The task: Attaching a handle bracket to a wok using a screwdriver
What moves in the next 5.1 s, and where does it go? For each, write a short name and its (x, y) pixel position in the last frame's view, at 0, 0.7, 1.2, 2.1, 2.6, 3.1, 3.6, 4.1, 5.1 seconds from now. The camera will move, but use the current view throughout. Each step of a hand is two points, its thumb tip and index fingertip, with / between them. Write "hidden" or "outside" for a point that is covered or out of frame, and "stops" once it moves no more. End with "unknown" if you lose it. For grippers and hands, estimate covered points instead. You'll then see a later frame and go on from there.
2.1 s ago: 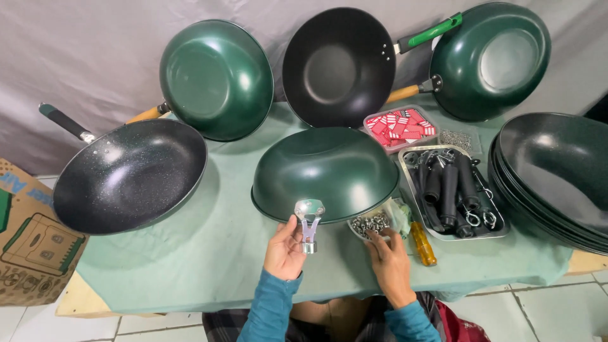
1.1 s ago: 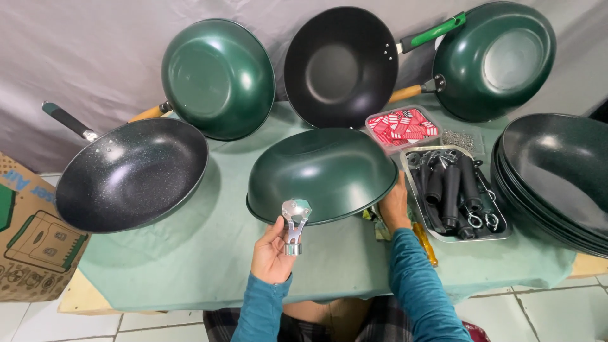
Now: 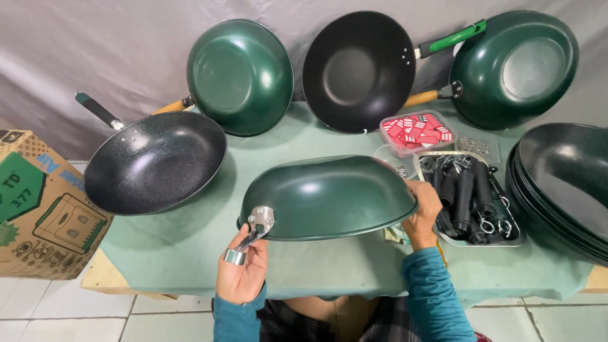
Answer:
green wok with black speckled interior and bare metal bracket: (328, 198) (332, 164) (337, 157) (359, 167) (359, 166) (363, 164) (366, 165) (363, 164) (371, 165)
yellow-handled screwdriver: (440, 251) (440, 251) (433, 243) (427, 235) (467, 266) (374, 197) (332, 163) (326, 166) (339, 196)
left hand: (243, 228)/(250, 225) (280, 191)/(263, 177) (275, 197)/(271, 190) (313, 218)/(312, 213) (314, 218)/(313, 217) (316, 218)/(313, 224) (315, 217)/(315, 211) (314, 216)/(314, 211) (306, 198)/(295, 174)
right hand: (404, 188)/(402, 182) (411, 145)/(420, 155) (403, 174)/(420, 152) (423, 250)/(430, 233) (491, 299)/(486, 284) (404, 220)/(400, 208) (363, 175)/(361, 167) (356, 176)/(354, 170) (366, 191)/(365, 186)

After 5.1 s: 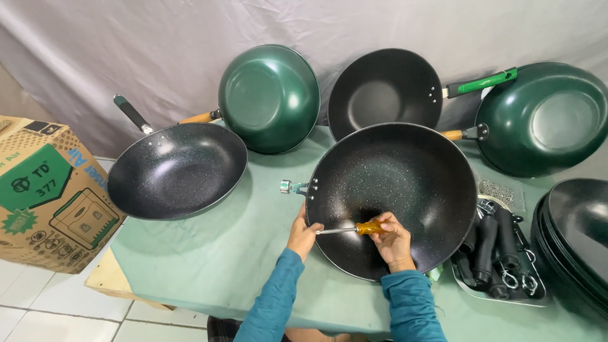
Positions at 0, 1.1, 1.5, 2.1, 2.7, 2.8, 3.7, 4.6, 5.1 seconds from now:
green wok with black speckled interior and bare metal bracket: (391, 200) (384, 197) (385, 197) (384, 197) (381, 196) (381, 195) stops
yellow-handled screwdriver: (356, 229) (349, 205) (348, 205) (347, 205) (347, 199) (345, 195) (345, 199) stops
left hand: (322, 226)/(312, 199) (320, 229)/(319, 216) (319, 230)/(318, 216) (320, 232)/(318, 218) (317, 234)/(314, 220) stops
right hand: (383, 226)/(382, 220) (376, 213)/(380, 210) (377, 213)/(380, 210) (375, 215)/(379, 209) (381, 204)/(389, 189) (389, 202)/(394, 181) (389, 204)/(392, 188) (388, 205)/(389, 188) (389, 204)/(391, 194)

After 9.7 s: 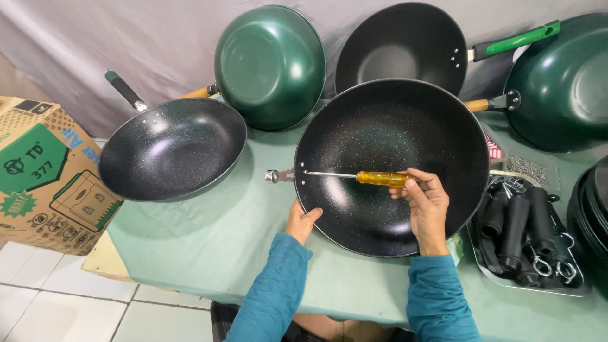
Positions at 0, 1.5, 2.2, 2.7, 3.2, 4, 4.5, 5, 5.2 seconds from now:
right hand: (411, 180)/(410, 169) (403, 184)/(402, 173) (406, 185)/(407, 173) (403, 188)/(409, 169) (400, 192)/(402, 172) (403, 185)/(403, 174) stops

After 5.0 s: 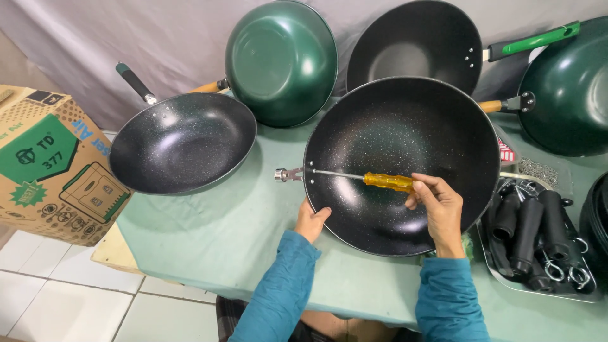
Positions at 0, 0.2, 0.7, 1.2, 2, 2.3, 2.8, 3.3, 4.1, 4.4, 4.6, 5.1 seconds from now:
left hand: (331, 210)/(327, 194) (330, 211)/(326, 195) (330, 211)/(327, 196) (329, 209)/(326, 195) (329, 211)/(325, 196) (329, 210)/(326, 195) (328, 210)/(325, 195) (328, 211)/(324, 196) (326, 207)/(318, 182) stops

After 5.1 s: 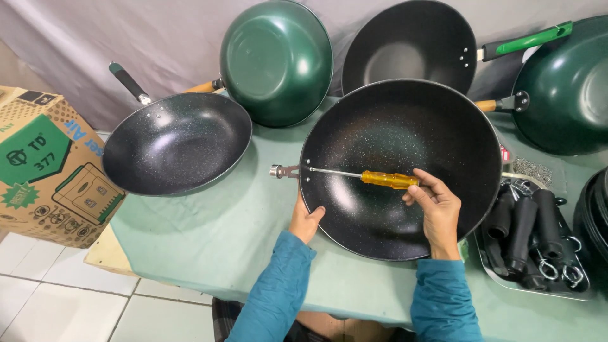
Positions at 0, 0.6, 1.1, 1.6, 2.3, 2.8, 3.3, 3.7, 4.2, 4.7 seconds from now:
right hand: (411, 187)/(417, 171) (412, 187)/(413, 173) (411, 183)/(411, 173) (413, 185)/(414, 175) (411, 184)/(410, 178) (405, 187)/(407, 175) (407, 180)/(405, 177) (409, 187)/(410, 172) (406, 180)/(403, 175) (396, 185)/(398, 175)

